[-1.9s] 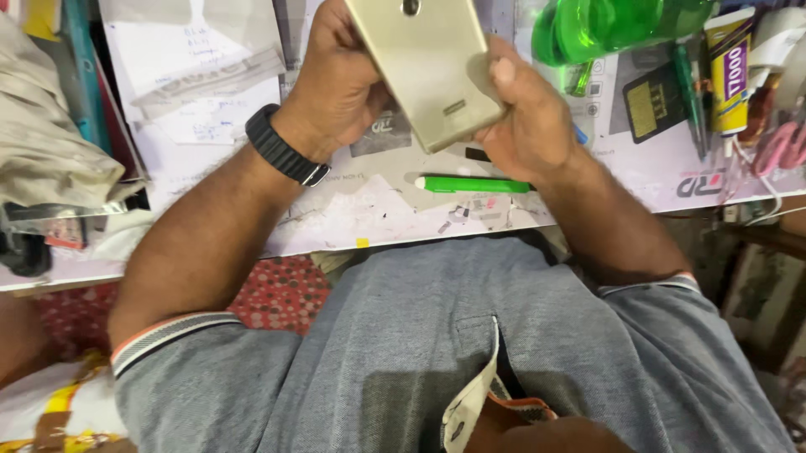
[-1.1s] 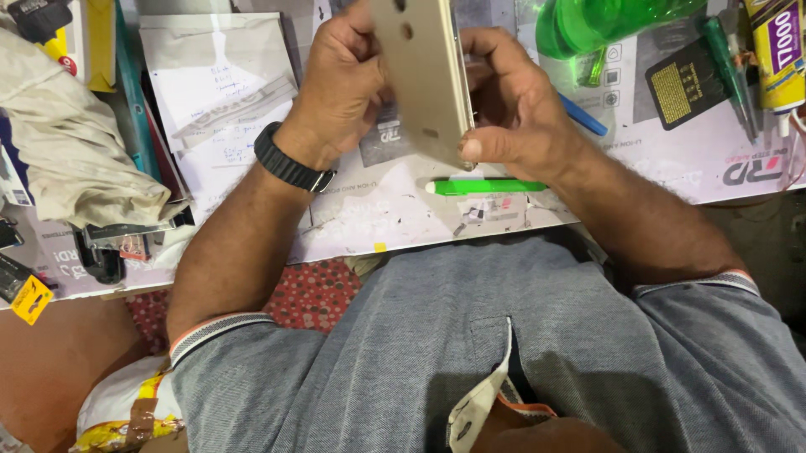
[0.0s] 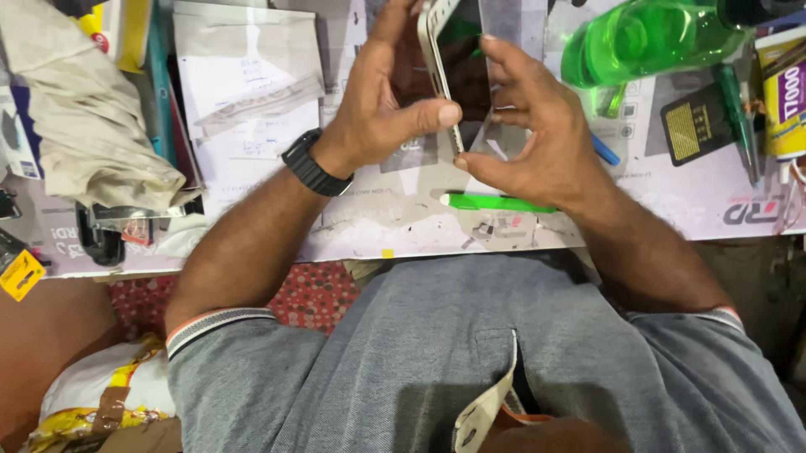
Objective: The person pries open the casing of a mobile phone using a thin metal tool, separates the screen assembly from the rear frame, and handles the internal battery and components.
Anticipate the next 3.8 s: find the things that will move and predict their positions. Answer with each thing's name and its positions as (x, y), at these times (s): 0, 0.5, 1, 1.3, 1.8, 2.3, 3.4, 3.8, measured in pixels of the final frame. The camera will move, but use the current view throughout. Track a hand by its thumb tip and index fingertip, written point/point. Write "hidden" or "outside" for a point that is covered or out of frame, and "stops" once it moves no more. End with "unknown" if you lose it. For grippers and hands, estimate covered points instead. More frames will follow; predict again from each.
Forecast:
gold phone rear casing: (437, 65) (443, 74) (456, 100) (459, 104) (450, 107) (449, 119) (450, 127) (444, 130)
white phone screen assembly: (461, 65) (467, 76) (472, 106) (474, 109) (473, 109) (481, 116) (482, 126) (473, 127)
left hand: (456, 115)/outside (451, 154)/(429, 19) (444, 154)/(451, 58) (448, 161)/(452, 62) (446, 167)/(457, 75) (459, 150)/(461, 65) (442, 99)/(442, 107) (429, 85)/(441, 96)
right hand: (461, 158)/(492, 43) (457, 157)/(522, 32) (439, 150)/(495, 73) (440, 150)/(490, 79) (461, 151)/(499, 77) (485, 109)/(485, 70) (488, 104)/(492, 88) (454, 149)/(467, 88)

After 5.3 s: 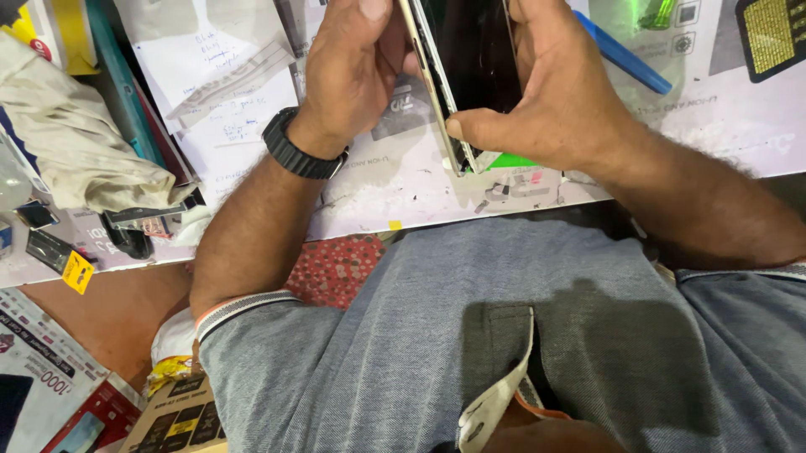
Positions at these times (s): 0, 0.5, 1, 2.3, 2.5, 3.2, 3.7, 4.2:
gold phone rear casing: (431, 76) (444, 82) (449, 83) (433, 69) (433, 72) (445, 80) (451, 78) (441, 76)
left hand: outside/(420, 11) (406, 13)/(433, 6) (417, 57)/outside (445, 97)/outside (447, 98)/outside (446, 105)/outside (454, 112)/outside (449, 102)/outside
right hand: (445, 122)/(457, 6) (464, 124)/outside (463, 125)/outside (456, 114)/outside (454, 117)/outside (464, 125)/outside (465, 132)/outside (457, 127)/outside

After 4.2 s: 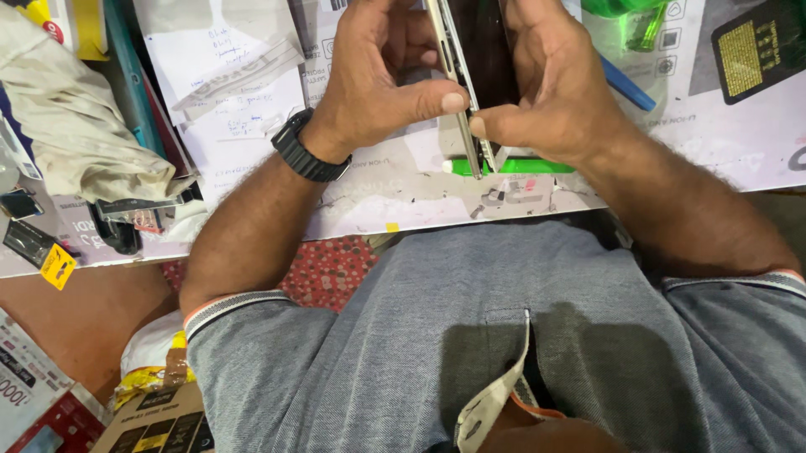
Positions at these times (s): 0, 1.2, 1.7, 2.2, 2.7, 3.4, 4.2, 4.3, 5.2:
gold phone rear casing: (452, 78) (449, 83) (455, 81) (469, 79) (464, 72) (455, 61) (447, 50) (448, 51) hidden
white phone screen assembly: (484, 69) (489, 74) (484, 71) (496, 69) (488, 66) (500, 53) (499, 45) stops
left hand: (458, 103)/outside (455, 102)/(455, 11) (455, 91)/outside (473, 105)/(454, 3) (467, 98)/outside (458, 53)/(452, 6) (447, 44)/(455, 18) (444, 38)/(448, 33) (422, 10)/(441, 23)
right hand: (465, 126)/outside (463, 121)/(469, 13) (469, 117)/(461, 9) (485, 126)/outside (480, 119)/outside (466, 86)/outside (483, 30)/(506, 13) (483, 28)/(506, 16) (480, 28)/(493, 30)

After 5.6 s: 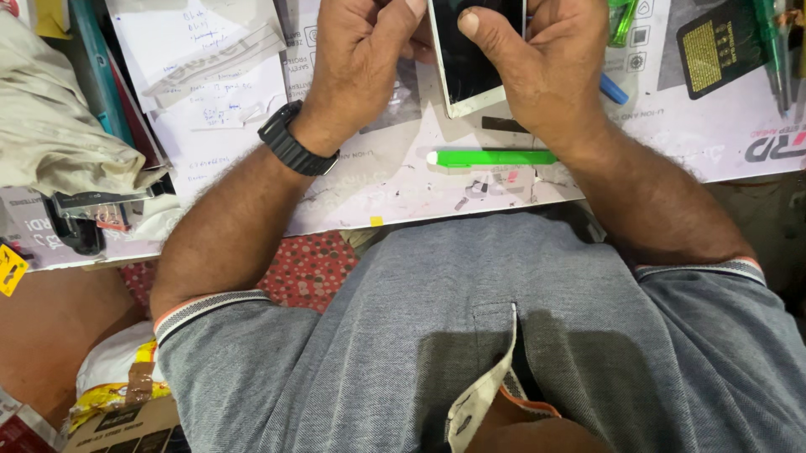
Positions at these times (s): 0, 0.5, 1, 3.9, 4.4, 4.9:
left hand: outside/(434, 10) outside/(428, 10) outside/(411, 30) unknown

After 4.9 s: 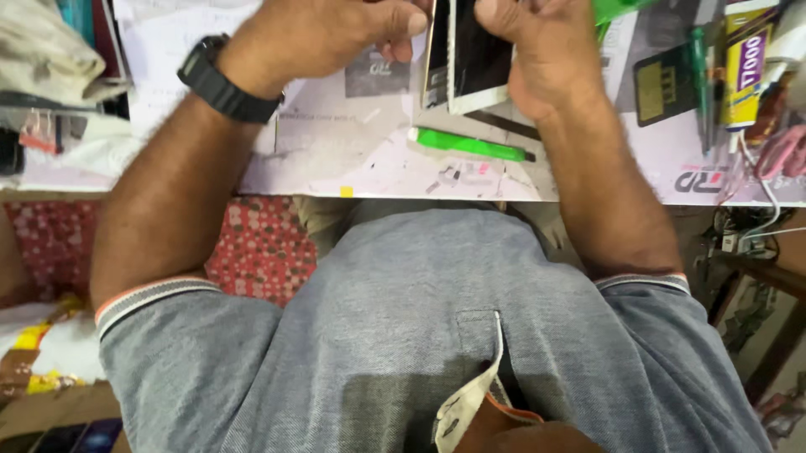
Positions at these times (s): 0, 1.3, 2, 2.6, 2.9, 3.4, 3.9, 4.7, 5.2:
gold phone rear casing: (435, 53) (487, 49) (493, 55) (491, 55) (477, 40) (471, 17) (493, 9) (495, 24) (494, 18)
white phone screen assembly: hidden (523, 43) (520, 50) (517, 51) (518, 38) (519, 14) (518, 7) (505, 26) (508, 18)
left hand: (416, 18)/(419, 25) (485, 54)/outside (496, 72)/(487, 13) (489, 70)/(480, 18) (487, 53)/outside (489, 11)/outside (509, 42)/outside (499, 43)/outside (494, 57)/outside

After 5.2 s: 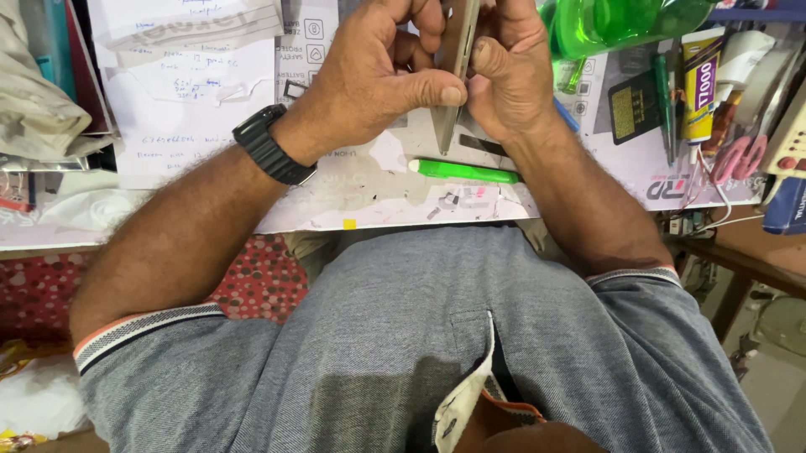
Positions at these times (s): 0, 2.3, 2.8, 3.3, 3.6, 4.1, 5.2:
gold phone rear casing: (456, 63) (343, 104) stops
white phone screen assembly: (469, 60) hidden hidden (402, 66) (415, 56) stops
small thin dark metal piece (SIM tray): (295, 89) hidden hidden hidden (275, 65) (274, 75) (239, 22)

